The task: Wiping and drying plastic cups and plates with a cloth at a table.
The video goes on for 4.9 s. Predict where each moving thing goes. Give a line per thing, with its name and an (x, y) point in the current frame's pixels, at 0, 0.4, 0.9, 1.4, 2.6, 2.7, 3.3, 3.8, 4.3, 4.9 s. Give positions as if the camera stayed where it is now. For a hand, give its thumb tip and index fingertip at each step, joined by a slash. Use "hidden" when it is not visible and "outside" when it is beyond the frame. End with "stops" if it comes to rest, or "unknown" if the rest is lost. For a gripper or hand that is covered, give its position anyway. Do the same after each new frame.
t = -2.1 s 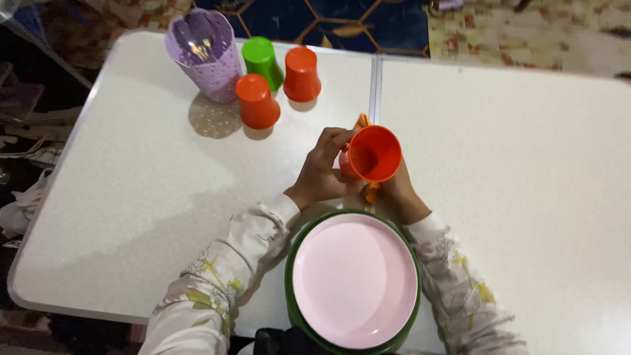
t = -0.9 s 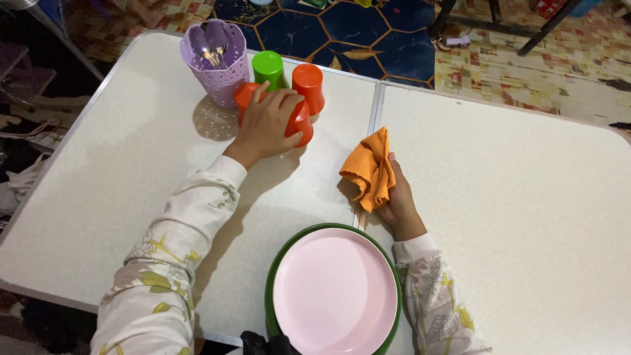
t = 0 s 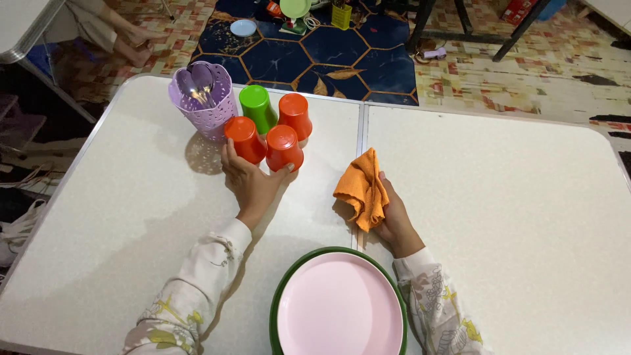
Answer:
orange cloth: (363, 190) (361, 189) (339, 187) (312, 193) (309, 193) (309, 193) (310, 195) (284, 174) (342, 199) (341, 172)
small pink plate: (340, 310) (340, 310) (340, 310) (340, 310) (341, 319) (342, 324) (369, 315) (354, 174) (349, 181) (351, 183)
left hand: (293, 168)/(230, 139) (295, 170)/(229, 138) (321, 200)/(311, 161) (316, 192)/(318, 186) (315, 190)/(316, 184) (314, 190)/(316, 185) (315, 190)/(318, 184) (298, 181)/(282, 157) (350, 228)/(361, 202) (352, 192)/(357, 169)
right hand: (383, 174)/(362, 173) (383, 173)/(363, 173) (365, 177)/(344, 170) outside/(328, 324) outside outside outside/(428, 353) (412, 175)/(385, 163) (406, 174)/(367, 167) (403, 177)/(369, 167)

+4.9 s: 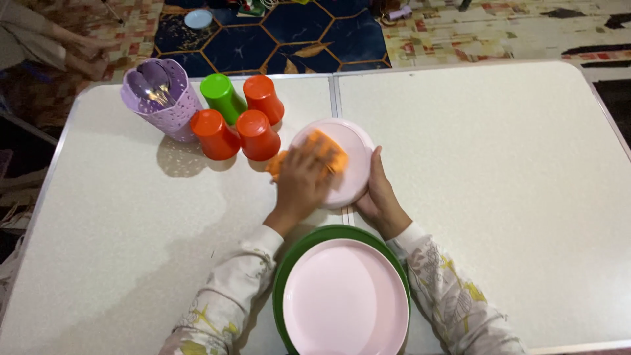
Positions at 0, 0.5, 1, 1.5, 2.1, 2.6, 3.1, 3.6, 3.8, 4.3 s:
orange cloth: (317, 155) (313, 148) (352, 157) (341, 129) (314, 123) (334, 169) (331, 176) (316, 150) (332, 169) (311, 142)
left hand: (333, 173)/(334, 149) (325, 163)/(324, 139) (365, 184)/(382, 159) (364, 144)/(362, 122) (329, 130)/(322, 105) (345, 191)/(358, 169) (344, 198)/(355, 179) (326, 167)/(331, 146) (346, 190)/(356, 172) (319, 160)/(321, 140)
right hand: (382, 148)/(346, 144) (382, 149)/(345, 144) (391, 151)/(349, 146) (391, 149)/(345, 146) (393, 153)/(344, 150) (381, 145)/(337, 145) (389, 146)/(343, 144) (391, 143)/(351, 137) (394, 143)/(347, 138) (387, 143)/(351, 138)

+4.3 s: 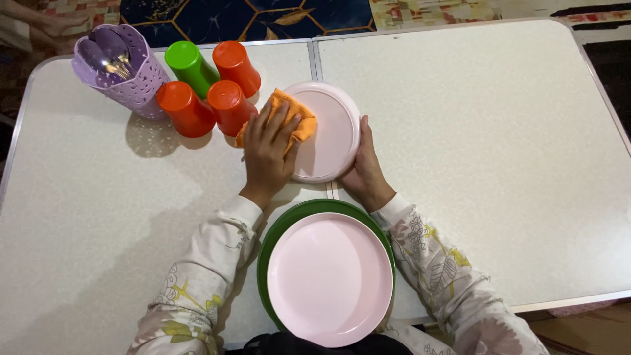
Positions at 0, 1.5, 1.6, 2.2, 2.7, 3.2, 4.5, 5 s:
orange cloth: (288, 118) (302, 167) (295, 170) (248, 147) (226, 134) (290, 171) (239, 137) (309, 172)
small pink plate: (312, 132) (333, 169) (317, 158) (309, 154) (293, 143) (293, 144) (311, 138) (308, 139)
left hand: (297, 137)/(298, 115) (318, 167)/(291, 155) (312, 179)/(287, 159) (217, 133)/(248, 131) (215, 127)/(228, 118) (306, 176)/(270, 171) (237, 133)/(251, 139) (327, 186)/(299, 181)
right hand: (367, 117)/(331, 113) (321, 174)/(323, 169) (317, 177)/(320, 175) (365, 145)/(367, 176) (372, 129)/(344, 128) (350, 138)/(341, 173) (378, 114)/(327, 123) (356, 128)/(328, 127)

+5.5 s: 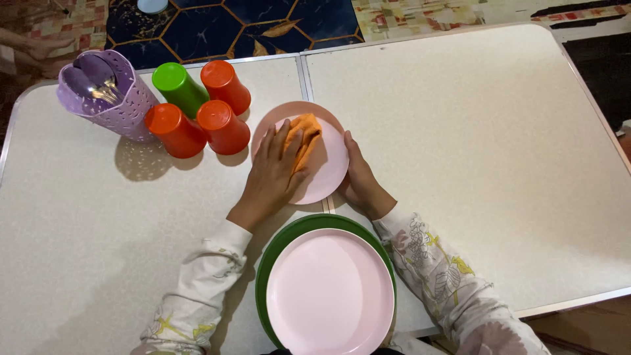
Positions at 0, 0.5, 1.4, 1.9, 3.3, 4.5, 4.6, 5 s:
orange cloth: (302, 138) (325, 173) (322, 135) (302, 179) (277, 124) (326, 166) (308, 147) (305, 148)
small pink plate: (301, 153) (309, 136) (297, 153) (307, 139) (299, 155) (303, 145) stops
left hand: (309, 170)/(298, 131) (313, 189)/(326, 175) (321, 159)/(329, 139) (296, 187)/(287, 182) (278, 143)/(280, 125) (330, 182)/(328, 167) (310, 164)/(310, 151) (310, 165)/(308, 153)
right hand: (350, 133)/(320, 133) (356, 126)/(329, 124) (345, 132)/(318, 132) (358, 124)/(329, 122) (344, 131)/(320, 135) (356, 129)/(324, 131) stops

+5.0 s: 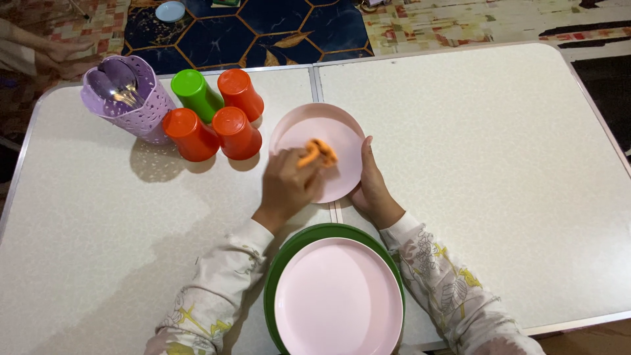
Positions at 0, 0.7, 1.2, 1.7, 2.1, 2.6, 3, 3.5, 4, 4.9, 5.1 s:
orange cloth: (317, 154) (309, 149) (330, 176) (300, 128) (347, 160) (296, 143) (321, 128) (344, 166) (327, 167) (254, 111) (304, 108)
left hand: (321, 171)/(320, 159) (313, 168)/(312, 153) (328, 188)/(324, 186) (309, 152)/(299, 126) (347, 181)/(353, 165) (295, 162)/(297, 150) (331, 162)/(326, 129) (347, 208)/(348, 175) (336, 184)/(326, 168) (286, 127)/(252, 103) (317, 148)/(304, 109)
right hand: (371, 138)/(339, 136) (374, 137)/(342, 133) (380, 136)/(341, 130) (371, 132)/(338, 130) (367, 135)/(337, 141) (375, 129)/(344, 123) (362, 132)/(330, 133) (384, 132)/(335, 130) (394, 132)/(340, 126) (372, 136)/(333, 138) (373, 135)/(334, 136)

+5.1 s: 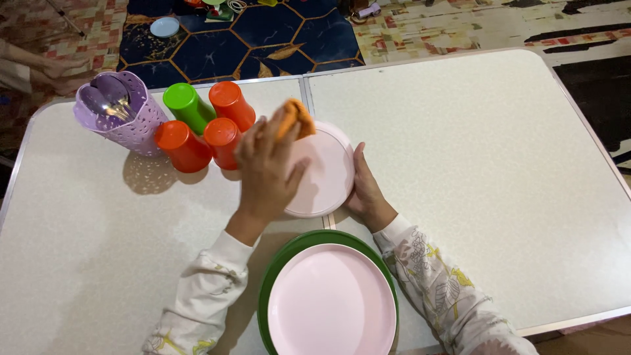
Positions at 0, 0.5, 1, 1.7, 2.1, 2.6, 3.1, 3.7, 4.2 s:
orange cloth: (295, 119) (339, 160) (312, 138) (277, 128) (342, 173) (278, 135) (335, 175) (331, 168) (287, 141)
left hand: (308, 158)/(294, 121) (321, 187)/(336, 175) (301, 166)/(315, 142) (278, 156)/(281, 132) (321, 198)/(345, 187) (280, 165)/(283, 137) (326, 197)/(337, 186) (320, 194)/(333, 179) (291, 166)/(293, 146)

